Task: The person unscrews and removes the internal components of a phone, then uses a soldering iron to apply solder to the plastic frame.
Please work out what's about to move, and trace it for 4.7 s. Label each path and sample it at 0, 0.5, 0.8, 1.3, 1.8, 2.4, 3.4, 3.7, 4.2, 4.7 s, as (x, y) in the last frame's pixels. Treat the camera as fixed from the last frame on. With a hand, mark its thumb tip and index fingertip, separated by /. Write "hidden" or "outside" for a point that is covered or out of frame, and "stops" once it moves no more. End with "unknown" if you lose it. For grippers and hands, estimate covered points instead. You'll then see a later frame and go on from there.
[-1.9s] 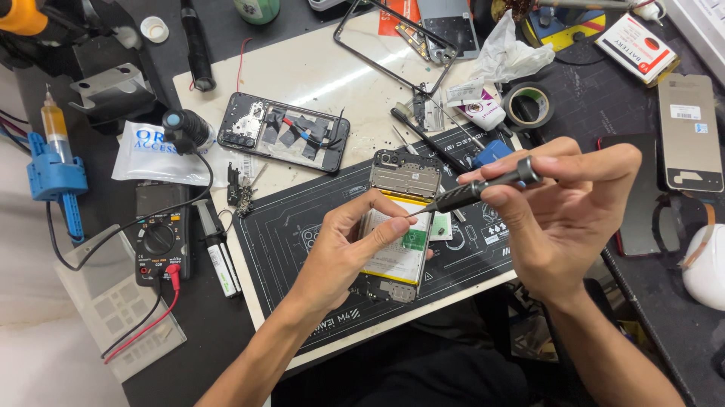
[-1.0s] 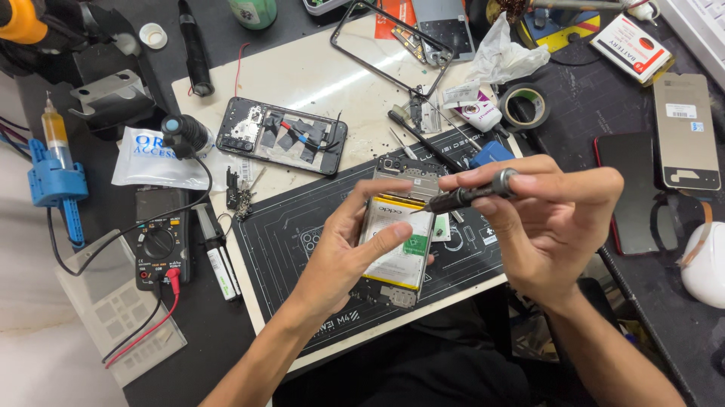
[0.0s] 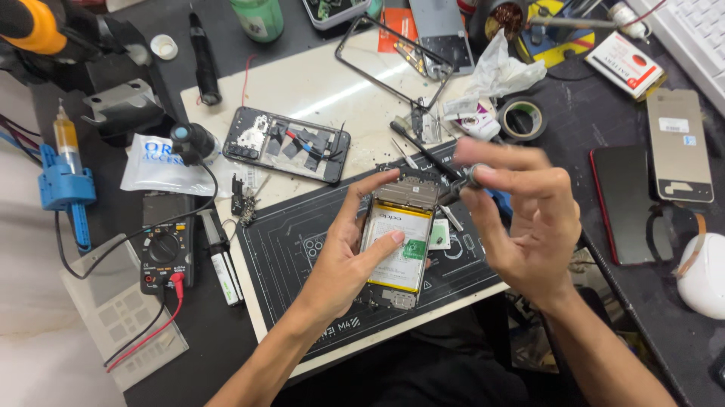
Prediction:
opened phone with exposed battery: (400, 240) (396, 239) (394, 234) (390, 232) (353, 209) (371, 222) (386, 226) (386, 226) (368, 213) (367, 214)
black precision screwdriver: (459, 188) (464, 192) (466, 194) (463, 187) (423, 205) (448, 191) (446, 210) (448, 202) (405, 263) (402, 268)
left hand: (401, 237)/(394, 176) (401, 237)/(393, 173) (397, 235)/(391, 176) (395, 233)/(387, 173) (352, 201)/(358, 170) (386, 219)/(394, 204) (401, 232)/(406, 231) (402, 232)/(409, 222) (363, 206)/(332, 146) (364, 205)/(336, 149)
right hand: (465, 199)/(492, 179) (469, 199)/(488, 184) (465, 200)/(483, 186) (452, 199)/(482, 169) (426, 204)/(432, 183) (459, 185)/(484, 156) (453, 209)/(476, 176) (456, 202)/(480, 171) (421, 271)/(432, 252) (386, 286)/(425, 252)

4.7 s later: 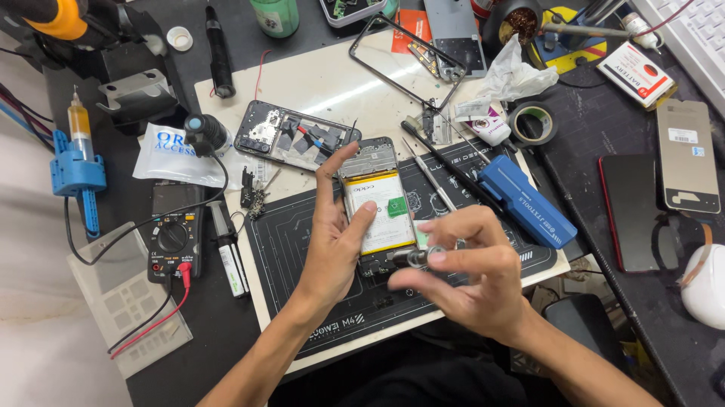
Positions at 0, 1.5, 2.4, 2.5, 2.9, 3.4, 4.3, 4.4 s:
opened phone with exposed battery: (378, 211) (399, 230) (461, 315) (460, 313) (485, 299) (485, 302) stops
black precision screwdriver: (416, 258) (603, 209) (661, 266) stops
white computer mouse: (706, 285) (706, 285) outside outside (716, 282) (708, 275) outside (724, 284)
left hand: (376, 203)/(351, 147) (399, 235)/(411, 188) (454, 315)/(472, 264) (456, 313)/(471, 263) (481, 297)/(499, 260) (476, 302)/(498, 266) (480, 305)/(503, 273) (481, 305)/(503, 272)
right hand: (397, 280)/(436, 246) (577, 181)/(614, 165) (677, 257)/outside (685, 262)/outside (678, 280)/(724, 266) (679, 276)/(721, 267) (691, 284)/outside (689, 285)/outside

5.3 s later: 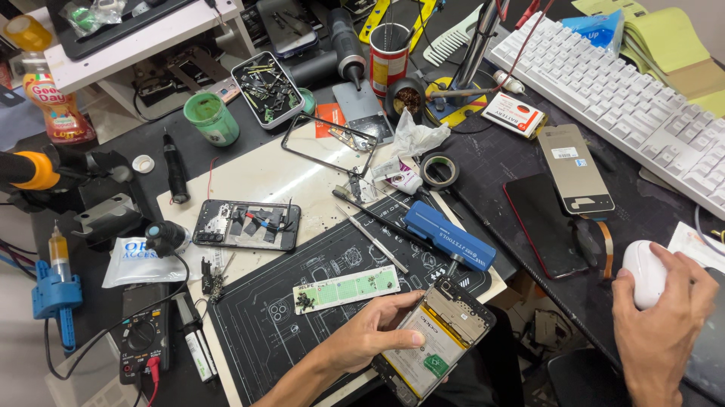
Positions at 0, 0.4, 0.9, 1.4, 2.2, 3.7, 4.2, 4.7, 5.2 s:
opened phone with exposed battery: (433, 340) (433, 340) (433, 339) (433, 337) (434, 338) (433, 337) (430, 336) (428, 324) (388, 307)
black precision screwdriver: (452, 268) (452, 268) (452, 268) (452, 268) (452, 268) (452, 268) (452, 268) (452, 268) (381, 234)
white computer mouse: (648, 274) (654, 272) (652, 269) (655, 272) (648, 270) (653, 273) (638, 270) (639, 279) (623, 279)
left hand: (421, 340)/(446, 310) (420, 339)/(445, 308) (421, 339)/(446, 304) (420, 337)/(446, 306) (421, 337)/(446, 304) (422, 337)/(445, 303) (419, 336)/(443, 298) (413, 327)/(437, 289) (372, 317)/(401, 273)
right hand: (622, 275)/(654, 255) (626, 274)/(646, 258) (622, 274)/(655, 254) (626, 279)/(651, 259) (621, 279)/(645, 263) (627, 284)/(648, 266) (614, 281)/(650, 262) (608, 267)/(627, 254) (396, 263)/(383, 246)

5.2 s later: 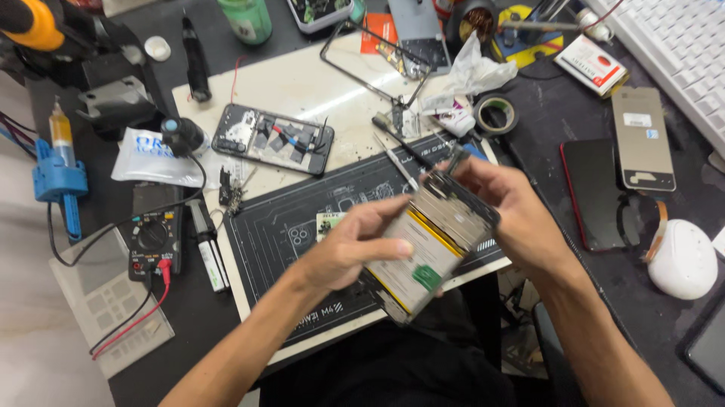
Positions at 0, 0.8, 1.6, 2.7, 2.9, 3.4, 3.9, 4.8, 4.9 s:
opened phone with exposed battery: (426, 245) (339, 200) (362, 211) (356, 213) (357, 213) (358, 213) (353, 211) (359, 214) (362, 216)
black precision screwdriver: (453, 164) (417, 187) (415, 172) (414, 176) (413, 180) (419, 184) (416, 186) (405, 188) (408, 184)
left hand: (411, 253)/(443, 212) (331, 203)/(302, 134) (371, 227)/(376, 217) (360, 217)/(366, 215) (358, 217)/(367, 219) (360, 216)/(369, 218) (355, 213)/(366, 216) (366, 216)/(376, 201) (362, 215)/(355, 164)
right hand: (443, 201)/(428, 180) (419, 198)/(416, 182) (416, 179)/(417, 162) (412, 189)/(417, 168) (411, 195)/(416, 174) (416, 200)/(430, 179) (414, 199)/(427, 177) (402, 199)/(409, 174) (407, 198)/(413, 170)

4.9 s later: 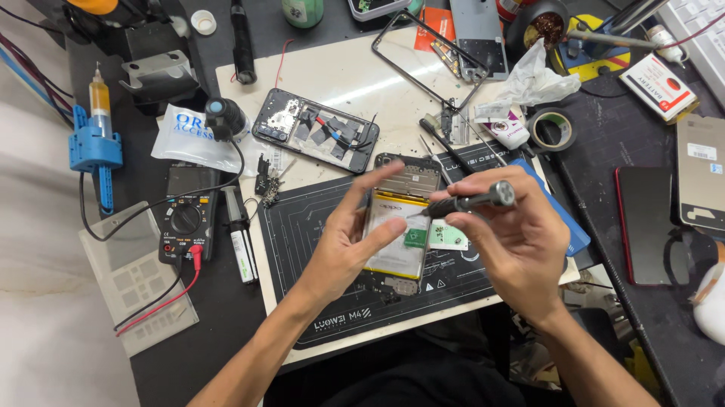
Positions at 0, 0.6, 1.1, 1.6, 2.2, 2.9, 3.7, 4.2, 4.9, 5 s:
opened phone with exposed battery: (400, 226) (410, 241) (404, 241) (405, 242) (405, 241) (412, 242) (370, 213) (330, 242) (312, 255) (313, 262)
black precision screwdriver: (462, 203) (453, 203) (447, 203) (455, 202) (465, 203) (467, 207) (424, 158) (420, 171) (421, 180) (421, 180)
left hand: (401, 226)/(398, 170) (410, 240)/(407, 198) (411, 239)/(410, 201) (410, 240)/(406, 200) (408, 239)/(405, 197) (406, 239)/(404, 198) (366, 206)/(357, 158) (334, 229)/(305, 164) (316, 245)/(298, 191) (319, 244)/(299, 183)
right hand: (455, 216)/(466, 188) (447, 222)/(474, 200) (441, 223)/(472, 199) (448, 217)/(490, 198) (454, 218)/(489, 206) (449, 218)/(482, 207) (420, 184)/(423, 124) (413, 180)/(419, 139) (461, 98)/(469, 55) (465, 106)/(467, 60)

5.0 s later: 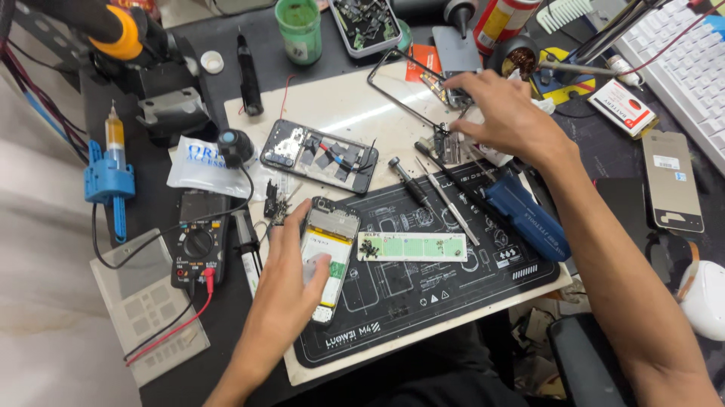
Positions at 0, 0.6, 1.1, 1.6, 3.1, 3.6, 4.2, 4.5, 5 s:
opened phone with exposed battery: (325, 258) (299, 258) stops
black plastic phone frame: (419, 90) (431, 80) (453, 75) (437, 217) (374, 224) (379, 246) (375, 241) (379, 239) (376, 230)
blue handheld electric tool: (528, 216) (528, 216) (528, 216) (528, 216) (528, 216) (513, 206) (531, 191) (541, 216) (458, 246)
left hand: (324, 255)/(304, 199) (322, 262)/(311, 213) (335, 247)/(314, 206) (343, 206)/(369, 192) (344, 174)/(349, 135) (331, 159)/(398, 153) (334, 166)/(388, 151) (339, 170)/(394, 156) (340, 162)/(399, 163)
right hand: (451, 127)/(450, 87) (456, 123)/(460, 110) (517, 121)/(502, 125) (500, 188)/(486, 192) (455, 224)/(457, 211) (479, 220)/(509, 181) (503, 204)/(525, 169) (549, 174)/(498, 174) (438, 270)/(444, 227)

